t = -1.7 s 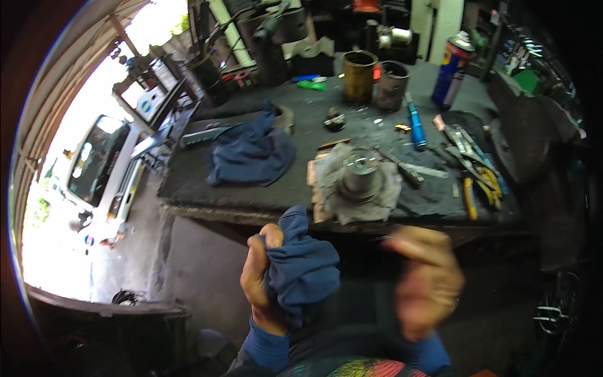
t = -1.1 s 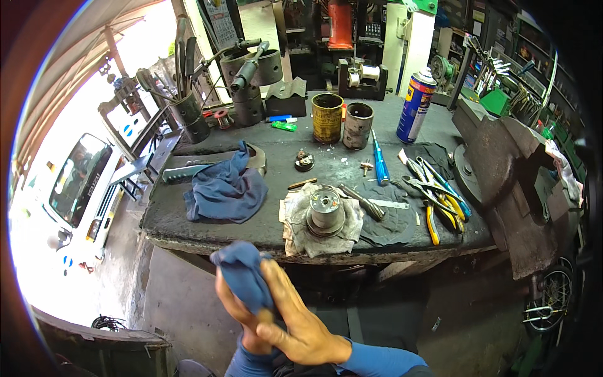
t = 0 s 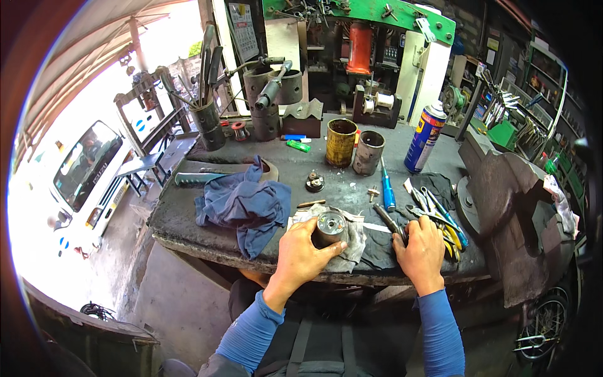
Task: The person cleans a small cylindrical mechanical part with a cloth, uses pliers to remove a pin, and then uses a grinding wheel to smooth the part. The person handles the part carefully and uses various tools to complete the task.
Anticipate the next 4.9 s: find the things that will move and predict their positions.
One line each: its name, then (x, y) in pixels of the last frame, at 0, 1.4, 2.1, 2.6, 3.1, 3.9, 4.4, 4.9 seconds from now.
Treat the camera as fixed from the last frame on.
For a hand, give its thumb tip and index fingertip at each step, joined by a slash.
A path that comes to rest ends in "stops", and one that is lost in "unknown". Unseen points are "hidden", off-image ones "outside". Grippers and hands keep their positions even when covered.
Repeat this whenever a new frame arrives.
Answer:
metal solenoid cylinder: (330, 229) (295, 212) stops
black solenoid cap with terminals: (315, 182) (345, 174) (337, 240) (336, 240) (336, 236) (333, 232) (332, 232) (328, 234)
yellow-handled long-nose pliers: (447, 239) (447, 239) (447, 239) (447, 239) (447, 239) (430, 230) (437, 226) (390, 278)
thin black pliers: (425, 218) (425, 218) (425, 218) (425, 218) (419, 219) (409, 232) stops
left hand: (344, 246)/(327, 223) (309, 228)/(299, 210) (336, 260)/(331, 216) (333, 255)/(337, 225) (340, 249)/(336, 222) (340, 247)/(335, 218) (341, 245)/(335, 218) (338, 247)/(327, 220)
right hand: (397, 237)/(409, 234) (337, 185)/(348, 168) (343, 255)/(336, 224) (420, 246)/(425, 240) (428, 231)/(437, 221) (427, 252)/(439, 241) (443, 235)/(454, 237) (388, 299)/(395, 285)

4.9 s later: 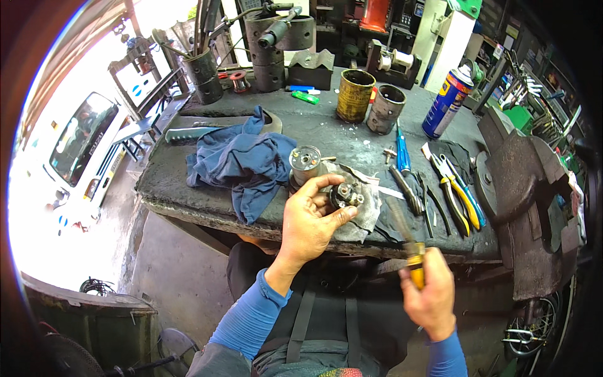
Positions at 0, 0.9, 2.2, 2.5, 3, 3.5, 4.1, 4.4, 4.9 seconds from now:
black solenoid cap with terminals: (345, 196) (340, 203) (350, 222) (345, 210) (345, 217) (344, 219) (346, 210) (341, 216) (343, 217)
yellow-handled long-nose pliers: (413, 254) (391, 250) (386, 273) (398, 254) (385, 272) (384, 273) (400, 270) (390, 271) (392, 270)
left hand: (353, 212)/(342, 180) (352, 219)/(337, 191) (343, 229)/(364, 213) (343, 223)/(359, 199) (344, 222)/(359, 207) (347, 224)/(360, 209) (346, 220)/(360, 197) (344, 222)/(356, 203) (344, 223)/(358, 203)
right hand: (403, 276)/(414, 261) (386, 281)/(398, 260) (380, 301)/(390, 291) (404, 280)/(414, 270) (390, 293)/(375, 291) (383, 294)/(377, 300) (392, 297)/(400, 286) (391, 290)/(380, 294) (384, 294)/(393, 287)

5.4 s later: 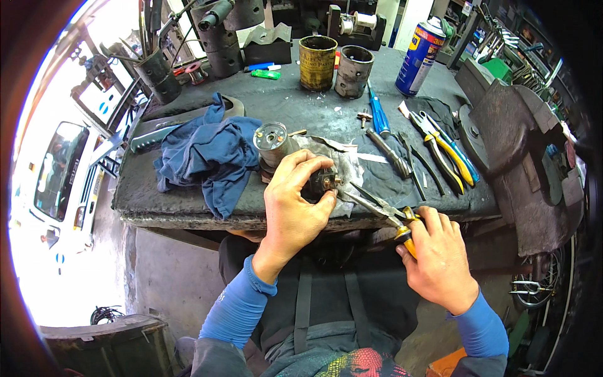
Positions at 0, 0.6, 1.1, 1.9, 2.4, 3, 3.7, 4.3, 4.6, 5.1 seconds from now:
black solenoid cap with terminals: (321, 183) (316, 177) (327, 180) (324, 173) (325, 171) (324, 175) (313, 164) (295, 183) (302, 179) (302, 180)
yellow-handled long-nose pliers: (396, 220) (439, 161) stops
copper terminal bolt: hidden hidden hidden hidden hidden hidden hidden (326, 175) (352, 174) (351, 219)
left hand: (326, 191)/(325, 164) (326, 188)/(319, 161) (337, 192)/(328, 160) (338, 187)/(324, 155) (337, 183)/(323, 155) (335, 187)/(323, 159) (319, 165)/(307, 150) (307, 192)/(290, 170) (310, 190)/(296, 159) (334, 223)/(345, 212)
right hand: (404, 249)/(415, 230) (408, 165)/(415, 154) (351, 181)/(353, 171) (361, 170)/(357, 161) (357, 178)/(343, 172) (357, 182)/(344, 171) (337, 179)/(335, 167) (328, 178)/(330, 167) (356, 180)/(353, 169) (354, 228)/(356, 207)

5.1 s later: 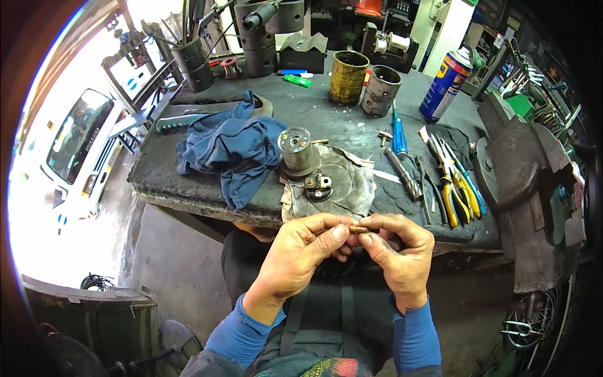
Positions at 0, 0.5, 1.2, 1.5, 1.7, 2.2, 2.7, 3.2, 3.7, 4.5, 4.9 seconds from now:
copper terminal bolt: (357, 229) (346, 244) (341, 255) (345, 258) (345, 259) (347, 261) (345, 264) (341, 264) (343, 263) (347, 269) (347, 270)
left hand: (341, 230)/(353, 222) (334, 245)/(342, 234) (334, 258)/(337, 244) (337, 262)/(340, 248) (338, 262)/(339, 250) (338, 264)/(341, 252) (337, 267)/(341, 254) (334, 267)/(337, 256) (337, 268)/(335, 254) (339, 274)/(336, 261) (338, 273)/(337, 261)
right hand: (359, 239)/(364, 219) (355, 290)/(361, 287) (364, 262)/(373, 242) (362, 260)/(371, 244) (361, 262)/(366, 247) (361, 264)/(358, 253) (357, 272)/(355, 257) (348, 277)/(354, 256) (349, 276)/(354, 254) (350, 280)/(356, 260) (349, 282)/(355, 261)

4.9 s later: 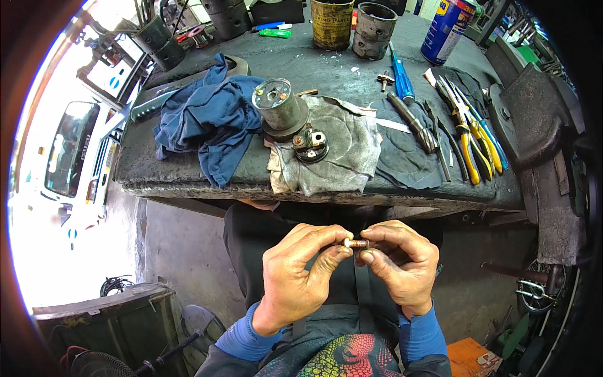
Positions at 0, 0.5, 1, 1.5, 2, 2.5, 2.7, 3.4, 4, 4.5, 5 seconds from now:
right hand: (360, 257)/(365, 232) (363, 253)/(360, 240) (355, 259)/(366, 236) (358, 258)/(364, 238) (361, 259)/(366, 239) (358, 263)/(365, 237) (357, 262)/(363, 238) (357, 264)/(361, 249) (357, 265)/(361, 245) (356, 266)/(359, 244) (353, 265)/(356, 246)

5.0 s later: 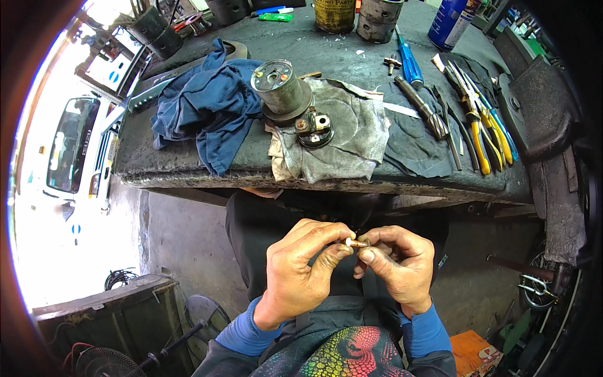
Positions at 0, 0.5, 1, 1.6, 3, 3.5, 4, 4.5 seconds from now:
copper terminal bolt: (356, 243) (353, 241) (352, 240) (365, 238) (342, 244) (343, 239) (348, 244) (348, 249)
left hand: (349, 245)/(347, 232) (345, 243)/(343, 230) (352, 242)/(348, 234) (359, 238)/(355, 232) (340, 245)/(338, 242) (336, 235)/(342, 235) (339, 240)/(346, 240) (338, 240)/(345, 248)
right hand: (359, 257)/(362, 237) (355, 255)/(360, 236) (354, 247)/(357, 241) (373, 237)/(366, 239) (354, 239)/(349, 260) (333, 260)/(352, 239) (339, 255)/(353, 245) (341, 259)/(352, 243)

